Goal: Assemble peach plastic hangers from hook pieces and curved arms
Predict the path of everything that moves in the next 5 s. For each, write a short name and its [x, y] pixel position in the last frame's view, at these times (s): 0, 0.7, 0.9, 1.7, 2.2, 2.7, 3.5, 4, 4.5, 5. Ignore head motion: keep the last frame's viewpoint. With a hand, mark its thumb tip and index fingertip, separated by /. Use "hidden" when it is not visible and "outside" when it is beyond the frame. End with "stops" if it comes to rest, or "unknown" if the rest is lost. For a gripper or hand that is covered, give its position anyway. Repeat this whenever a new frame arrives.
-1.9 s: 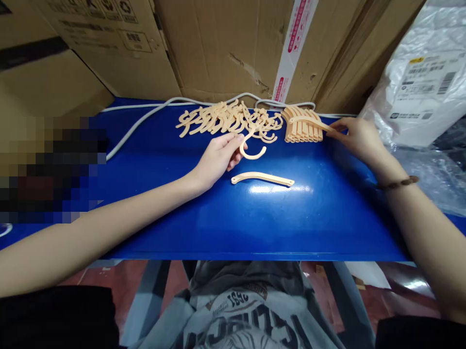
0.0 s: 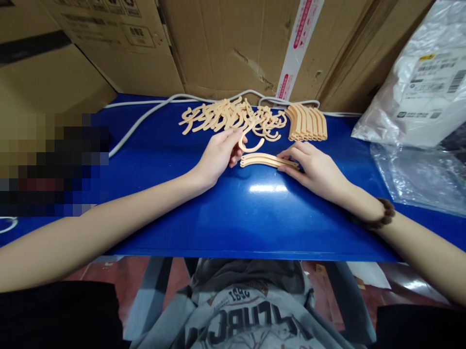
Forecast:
peach plastic hanger hook: [242, 143] [260, 161] [268, 159] [286, 162] [293, 144] [294, 145] [291, 146] [288, 151] [291, 150] [302, 147]
peach curved hanger arm: [268, 162] [277, 165] [280, 166] [272, 163] [270, 162] [271, 165] [284, 156] [251, 168] [247, 169] [247, 173]
left hand: [241, 131]/[244, 142] [265, 148]/[258, 164] [269, 153]/[260, 170] [272, 169]/[261, 180] [256, 163]/[254, 161] [257, 164]/[253, 163] [266, 139]/[267, 147] [267, 127]/[271, 146] [264, 141]/[268, 159] [272, 168]/[255, 178]
right hand: [278, 167]/[278, 161] [298, 158]/[290, 167] [291, 166]/[276, 157] [281, 169]/[276, 167] [287, 157]/[293, 167] [287, 157]/[293, 167] [283, 162]/[288, 168] [278, 166]/[285, 174] [281, 167]/[286, 163] [285, 162]/[294, 155]

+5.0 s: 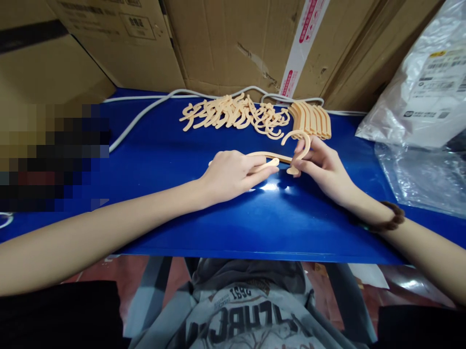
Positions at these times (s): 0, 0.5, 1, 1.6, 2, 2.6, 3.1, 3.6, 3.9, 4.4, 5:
peach plastic hanger hook: [307, 146] [310, 147] [316, 146] [309, 142] [299, 150] [313, 145] [308, 145] [306, 145] [306, 143] [306, 143] [298, 147]
left hand: [276, 167]/[258, 177] [275, 169]/[278, 161] [275, 172]/[282, 161] [275, 173]/[287, 163] [278, 180]/[294, 166] [277, 177]/[288, 162] [276, 175]/[286, 163] [268, 173]/[269, 169] [276, 170]/[282, 159] [275, 172]/[285, 161] [276, 176]/[292, 163]
right hand: [289, 161]/[298, 154] [287, 164]/[294, 137] [292, 158]/[306, 139] [290, 158]/[298, 135] [284, 169]/[285, 146] [296, 156]/[303, 137] [293, 156]/[295, 136] [292, 156]/[293, 137] [293, 156]/[294, 138] [294, 155]/[295, 135] [291, 161]/[290, 143]

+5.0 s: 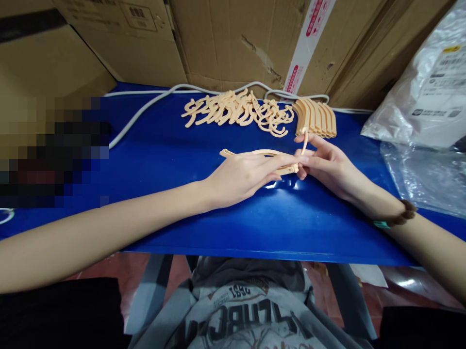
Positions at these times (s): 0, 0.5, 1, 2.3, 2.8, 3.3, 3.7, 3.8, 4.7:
peach plastic hanger hook: [304, 145] [304, 146] [303, 146] [303, 147] [305, 146] [308, 148] [313, 148] [314, 147] [311, 155]
peach curved hanger arm: [258, 169] [259, 169] [257, 168] [256, 171] [255, 171] [254, 171] [252, 171] [251, 171] [247, 168]
left hand: [281, 175]/[297, 162] [282, 178]/[299, 165] [278, 175]/[297, 167] [275, 176]/[290, 167] [275, 177]/[289, 169] [278, 175]/[287, 168] [273, 174]/[277, 164] [271, 173]/[278, 161] [276, 173]/[277, 175]
right hand: [297, 160]/[295, 142] [297, 162]/[295, 143] [297, 161]/[294, 143] [293, 163]/[293, 144] [293, 163]/[296, 144] [292, 162]/[298, 142] [289, 164]/[299, 142] [290, 164]/[301, 142] [289, 169]/[307, 157]

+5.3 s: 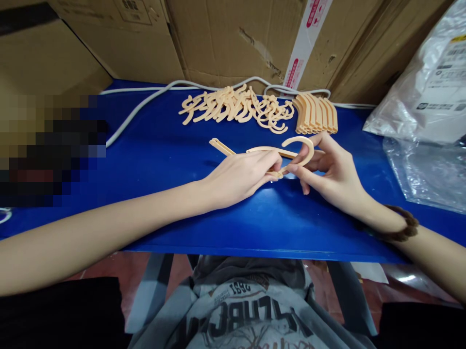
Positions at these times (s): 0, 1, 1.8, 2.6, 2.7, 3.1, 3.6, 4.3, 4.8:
peach plastic hanger hook: [309, 154] [302, 149] [303, 147] [307, 145] [307, 145] [306, 144] [304, 143] [304, 142] [310, 138]
peach curved hanger arm: [245, 165] [247, 168] [254, 172] [252, 172] [251, 172] [250, 172] [253, 168] [257, 167] [256, 164]
left hand: [275, 174]/[272, 175] [279, 175]/[282, 168] [273, 177]/[282, 185] [285, 176]/[267, 174] [284, 176]/[267, 175] [273, 175]/[272, 171] [277, 171]/[285, 161] [277, 169]/[290, 159] [280, 167]/[285, 160]
right hand: [286, 173]/[306, 159] [290, 160]/[285, 143] [291, 157]/[285, 140] [294, 155]/[293, 140] [294, 156]/[294, 141] [293, 158]/[296, 142] [294, 157]/[289, 134] [297, 155]/[293, 137] [301, 151]/[298, 133]

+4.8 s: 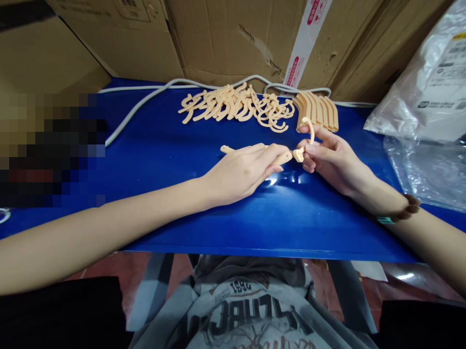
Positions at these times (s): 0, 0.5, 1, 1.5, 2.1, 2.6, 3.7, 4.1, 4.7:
peach plastic hanger hook: [312, 137] [307, 139] [308, 139] [306, 142] [308, 142] [307, 144] [309, 143] [316, 148] [317, 142]
peach curved hanger arm: [257, 163] [258, 164] [256, 163] [255, 165] [252, 162] [251, 162] [248, 158] [248, 153] [248, 157]
left hand: [281, 165]/[286, 159] [279, 166]/[289, 158] [279, 164]/[287, 157] [279, 170]/[291, 159] [278, 169]/[287, 156] [277, 169]/[286, 155] [273, 164]/[285, 150] [281, 161]/[291, 141] [275, 161]/[270, 162]
right hand: [303, 150]/[299, 132] [300, 152]/[297, 136] [301, 152]/[298, 135] [296, 155]/[298, 140] [295, 156]/[303, 144] [295, 158]/[298, 143] [294, 157]/[302, 141] [289, 158]/[299, 142] [297, 151]/[301, 128]

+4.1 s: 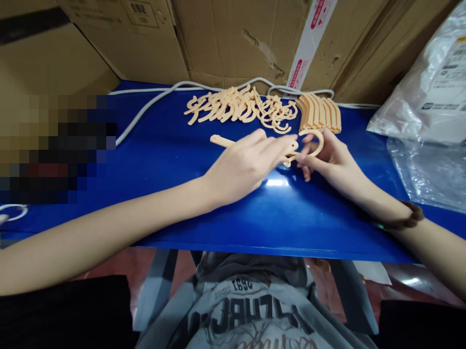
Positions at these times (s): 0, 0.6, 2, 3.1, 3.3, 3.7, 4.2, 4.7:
peach plastic hanger hook: [318, 148] [320, 143] [313, 150] [310, 150] [312, 149] [309, 151] [319, 149] [321, 152]
peach curved hanger arm: [252, 153] [251, 157] [250, 160] [258, 163] [259, 162] [257, 165] [252, 159] [251, 160]
left hand: [284, 161]/[294, 142] [277, 161]/[273, 163] [282, 173]/[283, 164] [286, 177]/[290, 167] [287, 177]/[292, 167] [289, 179]/[297, 165] [284, 170]/[286, 161] [277, 168]/[284, 160]
right hand: [291, 158]/[301, 143] [299, 151]/[303, 129] [294, 163]/[299, 138] [304, 164]/[298, 139] [304, 164]/[299, 138] [301, 167]/[301, 144] [301, 162]/[309, 139] [298, 163]/[304, 142]

